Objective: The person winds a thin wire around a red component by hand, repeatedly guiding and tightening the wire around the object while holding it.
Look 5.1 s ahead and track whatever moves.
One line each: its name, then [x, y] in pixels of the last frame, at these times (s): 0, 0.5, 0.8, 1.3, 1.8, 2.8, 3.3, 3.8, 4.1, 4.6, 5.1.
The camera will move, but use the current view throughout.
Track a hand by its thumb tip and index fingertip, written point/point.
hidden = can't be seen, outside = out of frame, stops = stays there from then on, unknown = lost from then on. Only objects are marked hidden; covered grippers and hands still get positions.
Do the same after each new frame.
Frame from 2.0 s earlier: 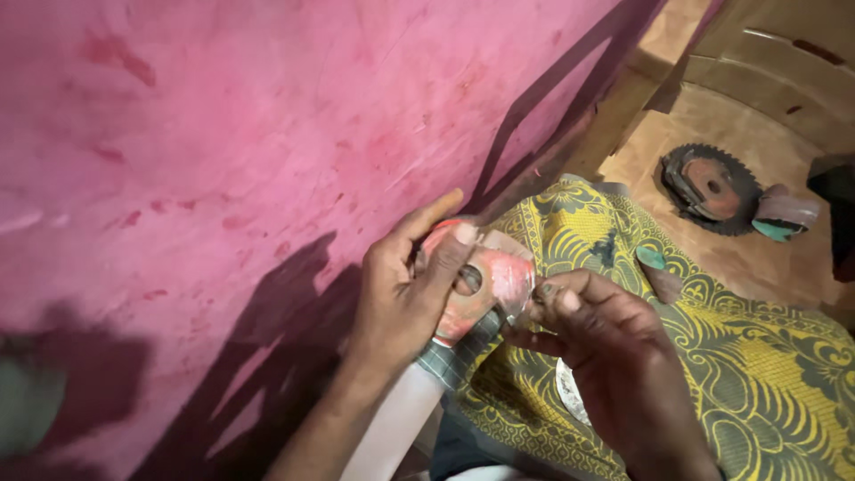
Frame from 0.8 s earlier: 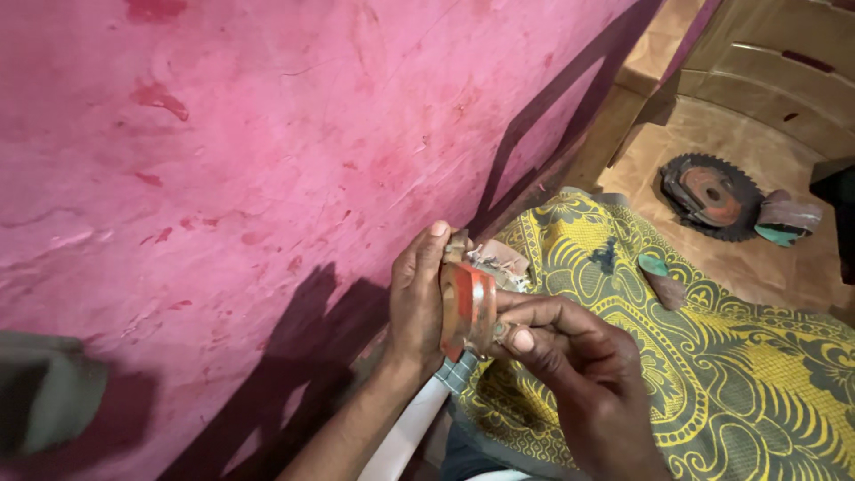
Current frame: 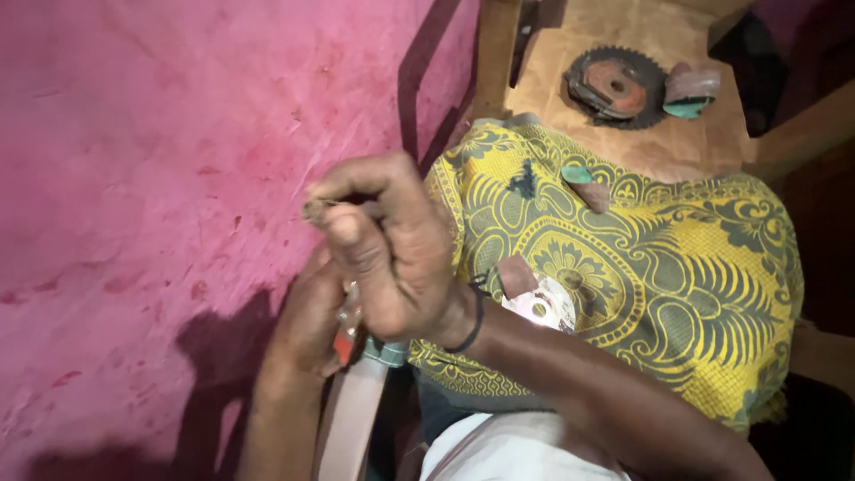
red metal cutter wheel: [347, 325] [349, 265] [339, 272] [357, 278] [373, 289] [367, 295] [365, 286] [371, 286] [369, 287] [371, 287] [386, 293]
small dark sandpaper roll: [317, 210] [361, 157] [365, 142] [495, 233] [492, 248] [488, 309] [485, 348] stops
flat brown sandpaper piece: [516, 277] [516, 277] [516, 277] [516, 277] [516, 277] [501, 281] [483, 250] [447, 260] [445, 260] [439, 263] [449, 253]
left hand: [347, 238]/[380, 228] [365, 288]/[358, 212] [379, 275]/[349, 204] [395, 281]/[367, 241] [407, 279]/[383, 264] [403, 278]/[376, 266] [398, 283]/[377, 263] [403, 281]/[377, 270] [402, 278]/[375, 272] [405, 274]/[378, 267] [412, 279]/[384, 275]
right hand: [345, 215]/[339, 196] [363, 161]/[359, 160] [366, 151]/[358, 145] [503, 243]/[490, 234] [501, 255]/[490, 245] [493, 285]/[524, 281] [475, 252]/[477, 242] [438, 252]/[460, 287] [437, 258]/[444, 261] [424, 243]/[423, 207] [421, 245]/[424, 236]

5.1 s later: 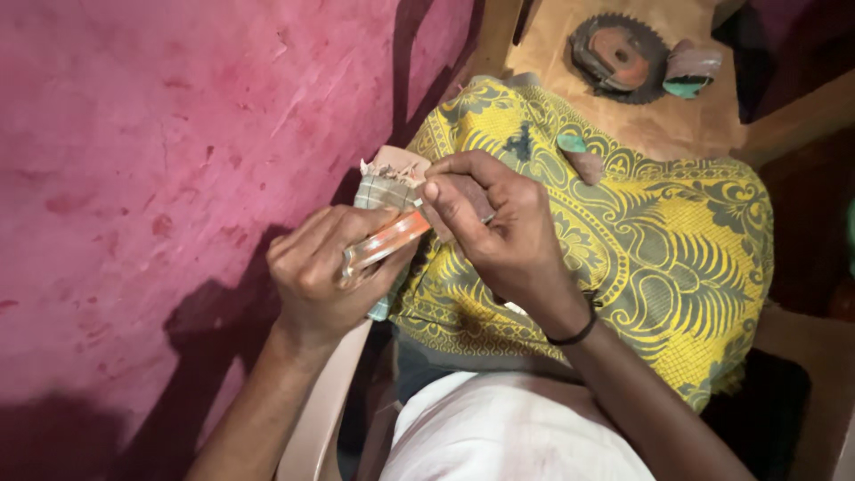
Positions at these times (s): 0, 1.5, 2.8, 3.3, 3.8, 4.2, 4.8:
red metal cutter wheel: [387, 242] [375, 212] [395, 220] [391, 215] [393, 212] [399, 225] [398, 223]
flat brown sandpaper piece: [458, 204] [459, 212] [477, 217] [472, 202] [472, 192] [473, 231] [476, 227]
left hand: [416, 229]/[388, 222] [417, 225]/[385, 205] [415, 223]/[385, 212] [415, 223]/[383, 212] [419, 227]/[385, 215] [416, 223]/[384, 211] [412, 224]/[384, 207]
right hand: [431, 193]/[432, 184] [435, 199]/[438, 192] [455, 196]/[458, 190] [442, 185]/[450, 189] [451, 183]/[460, 185] [439, 190]/[449, 184] [434, 178]/[445, 179]

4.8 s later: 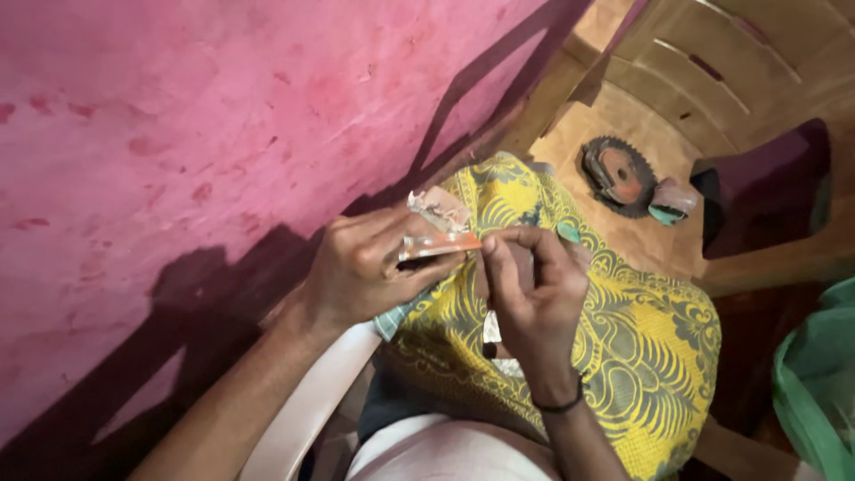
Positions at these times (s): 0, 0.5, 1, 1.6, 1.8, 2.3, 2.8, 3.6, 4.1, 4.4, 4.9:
red metal cutter wheel: [440, 247] [436, 246] [437, 244] [439, 240] [439, 237] [439, 232] [436, 239] [423, 254] stops
flat brown sandpaper piece: [508, 269] [505, 265] [521, 259] [501, 263] [500, 249] [505, 250] [501, 261] [492, 262] stops
left hand: [450, 251]/[434, 230] [453, 253]/[435, 234] [451, 259]/[426, 238] [452, 254]/[452, 235] [453, 258]/[437, 234] [454, 260]/[435, 232] [447, 252]/[431, 231] [454, 252]/[431, 245] [453, 252]/[433, 243] [453, 253]/[435, 246] [446, 256]/[427, 245]
right hand: [487, 217]/[491, 222] [484, 226]/[495, 222] [514, 251]/[523, 224] [484, 234]/[487, 224] [486, 229]/[481, 226] [484, 236]/[483, 235] [475, 237]/[473, 239] [494, 243]/[487, 242] [484, 249]/[489, 260] [486, 242]/[492, 253] [482, 236]/[491, 256]

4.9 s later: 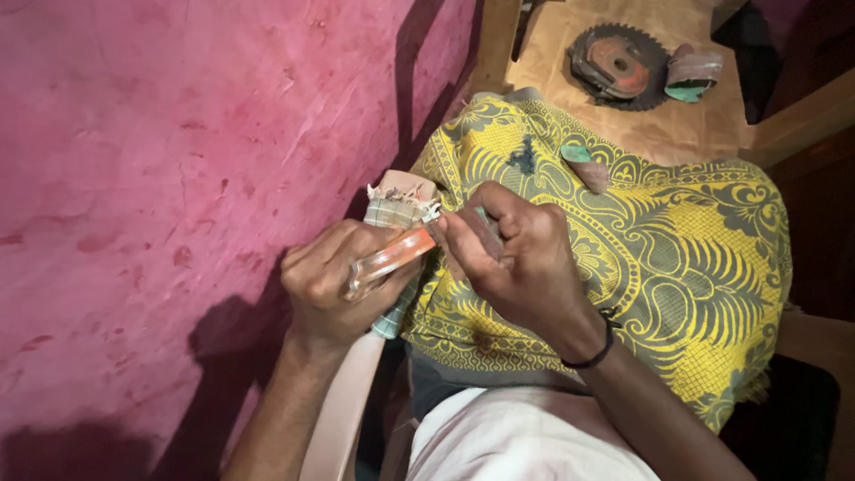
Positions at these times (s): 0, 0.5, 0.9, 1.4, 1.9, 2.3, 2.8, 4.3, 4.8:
red metal cutter wheel: [391, 257] [392, 250] [395, 254] [387, 246] [389, 247] [388, 248] [387, 239] [387, 244] [387, 249]
right hand: [444, 211]/[462, 228] [444, 212]/[469, 231] [444, 211]/[463, 232] [451, 217]/[465, 237] [444, 211]/[466, 234] [445, 207]/[473, 234] [443, 206]/[467, 235] [467, 215]/[479, 244] [454, 207]/[465, 227]

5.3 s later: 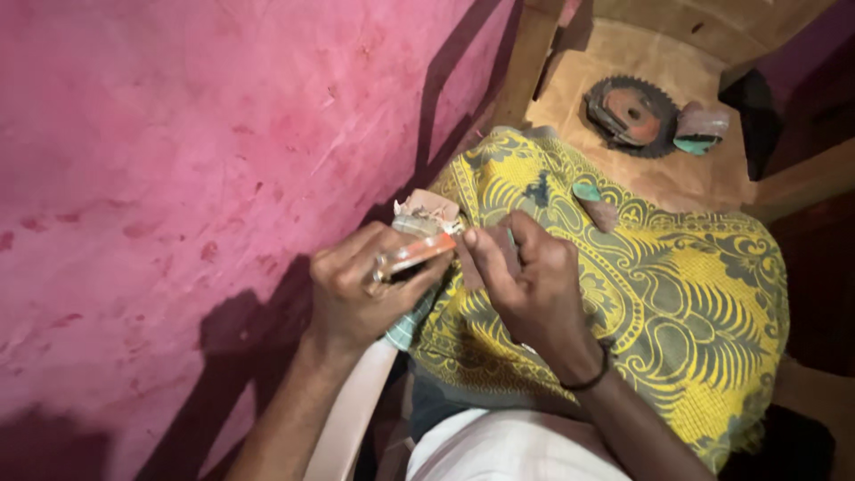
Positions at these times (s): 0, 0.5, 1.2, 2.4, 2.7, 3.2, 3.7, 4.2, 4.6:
flat brown sandpaper piece: [488, 254] [483, 225] [495, 237] [501, 237] [501, 237] [497, 238] [499, 210] [480, 218] [480, 229]
right hand: [468, 211]/[490, 237] [473, 216]/[500, 242] [472, 209]/[491, 229] [472, 227]/[492, 251] [472, 231]/[495, 256] [468, 233]/[492, 258] [501, 202]/[489, 227] [473, 213]/[507, 252] [474, 221]/[497, 247]

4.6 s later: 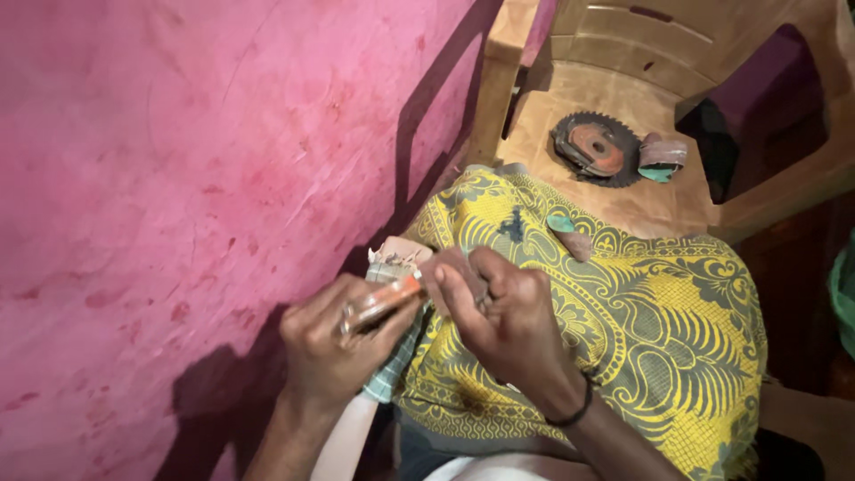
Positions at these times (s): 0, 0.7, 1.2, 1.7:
flat brown sandpaper piece: [452, 279] [461, 287] [463, 267] [450, 274]
right hand: [445, 272]/[469, 296] [444, 263]/[456, 280] [460, 256]/[488, 291] [447, 268]/[461, 282]

